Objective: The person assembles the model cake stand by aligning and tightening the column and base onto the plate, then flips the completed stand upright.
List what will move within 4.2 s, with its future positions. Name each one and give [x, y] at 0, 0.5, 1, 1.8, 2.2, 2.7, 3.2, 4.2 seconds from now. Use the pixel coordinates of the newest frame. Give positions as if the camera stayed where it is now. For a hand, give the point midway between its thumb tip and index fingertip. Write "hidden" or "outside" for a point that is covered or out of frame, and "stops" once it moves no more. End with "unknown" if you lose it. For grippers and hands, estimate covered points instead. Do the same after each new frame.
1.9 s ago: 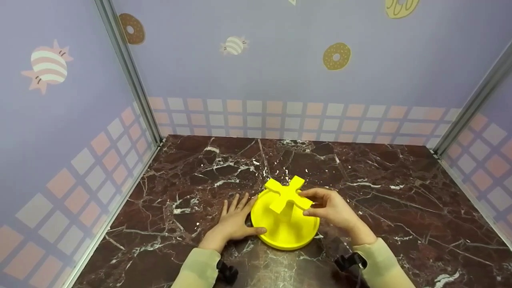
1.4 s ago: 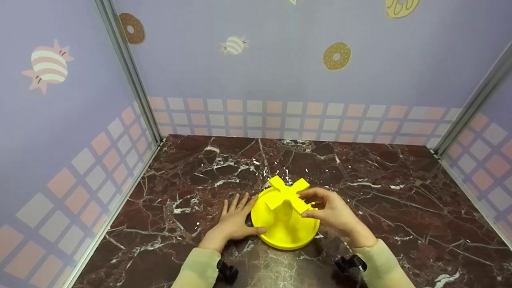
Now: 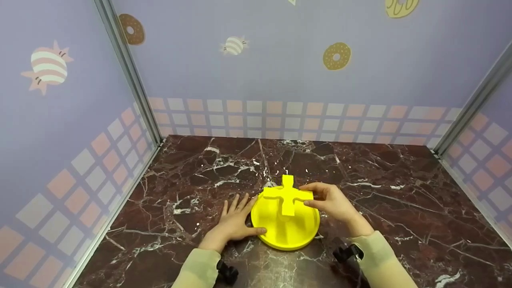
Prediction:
right hand: [299, 193] [296, 198] [294, 203] [298, 180] [297, 183] [300, 190] [300, 195] [294, 205]

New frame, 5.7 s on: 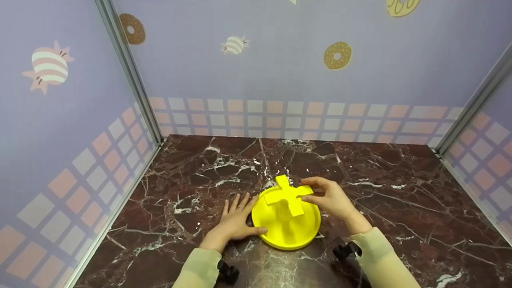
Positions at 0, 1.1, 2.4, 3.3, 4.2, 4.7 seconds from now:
right hand: [298, 186] [297, 198] [293, 206] [291, 207] [299, 186] [297, 187]

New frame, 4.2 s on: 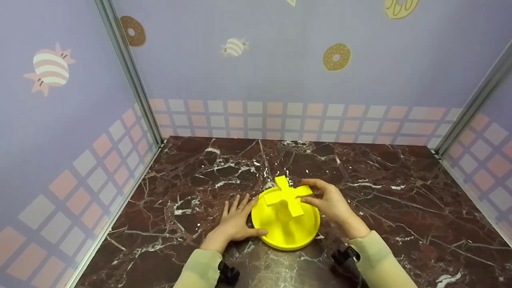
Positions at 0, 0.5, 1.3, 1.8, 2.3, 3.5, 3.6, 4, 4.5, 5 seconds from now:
yellow cross-shaped base with column: [289, 195] [289, 195] [288, 195] [288, 195] [288, 195] [289, 194] [290, 191] [291, 177] [292, 166] [292, 166]
round yellow plate: [286, 221] [286, 221] [286, 221] [286, 221] [286, 221] [286, 219] [286, 217] [288, 209] [290, 200] [291, 197]
right hand: [299, 187] [297, 187] [297, 188] [308, 191] [311, 215] [309, 218] [309, 217] [312, 208] [315, 199] [318, 196]

